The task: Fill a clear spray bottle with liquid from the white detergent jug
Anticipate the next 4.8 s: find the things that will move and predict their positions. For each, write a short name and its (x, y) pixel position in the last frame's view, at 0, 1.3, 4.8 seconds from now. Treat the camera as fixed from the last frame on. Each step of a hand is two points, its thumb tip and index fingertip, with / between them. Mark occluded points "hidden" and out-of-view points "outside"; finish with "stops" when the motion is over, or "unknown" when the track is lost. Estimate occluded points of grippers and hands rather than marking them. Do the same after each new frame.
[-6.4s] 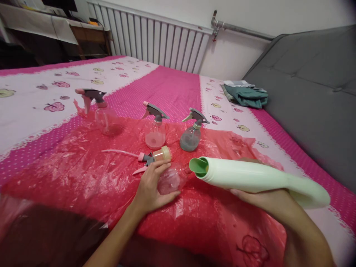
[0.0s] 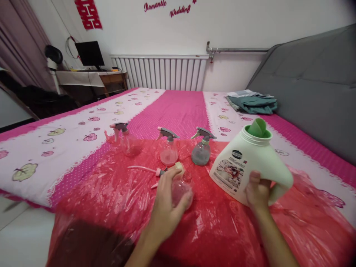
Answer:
grey and pink spray head with tube: (161, 173) (161, 173) (176, 160)
left hand: (187, 190)/(181, 171) (190, 193)/(184, 175) (160, 177)/(157, 176)

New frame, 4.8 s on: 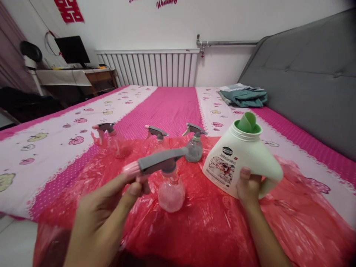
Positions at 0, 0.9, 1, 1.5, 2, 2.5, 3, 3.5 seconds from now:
grey and pink spray head with tube: (160, 162) (170, 167) (170, 167) (166, 164) stops
translucent green jug cap: (164, 173) (164, 173) (164, 173) (164, 173) (164, 173) (163, 172) (98, 168) (247, 107)
left hand: (141, 183)/(140, 181) (156, 175)/(159, 176) (156, 174)/(160, 175) (159, 174)/(157, 169) (150, 169)/(153, 168) (165, 175)/(164, 172) (108, 175)/(102, 169) (243, 100)/(242, 88)

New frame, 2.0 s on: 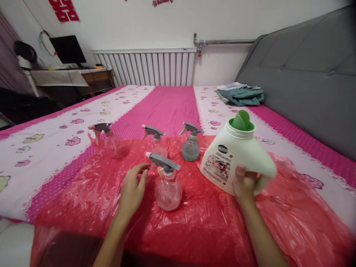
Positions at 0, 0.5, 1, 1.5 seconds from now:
translucent green jug cap: (160, 172) (160, 172) (93, 168) (239, 106)
left hand: (148, 169)/(151, 167) (163, 174)/(162, 171) (105, 176)/(99, 170) (236, 99)/(235, 87)

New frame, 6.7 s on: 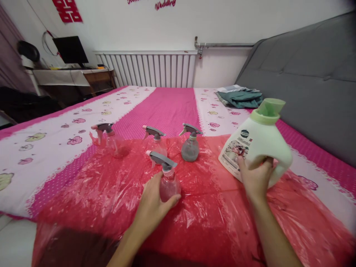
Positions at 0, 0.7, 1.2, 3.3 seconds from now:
clear pink spray bottle: (170, 189) (170, 190) (172, 180) (179, 174)
grey and pink spray head with tube: (163, 161) (167, 159) (175, 149) (190, 156)
left hand: (175, 193)/(169, 174) (177, 198)/(167, 172) (182, 191)/(172, 163) (178, 180)/(175, 160)
right hand: (237, 154)/(260, 152) (189, 167)/(190, 146) (177, 155)/(175, 138) (199, 161)/(199, 160)

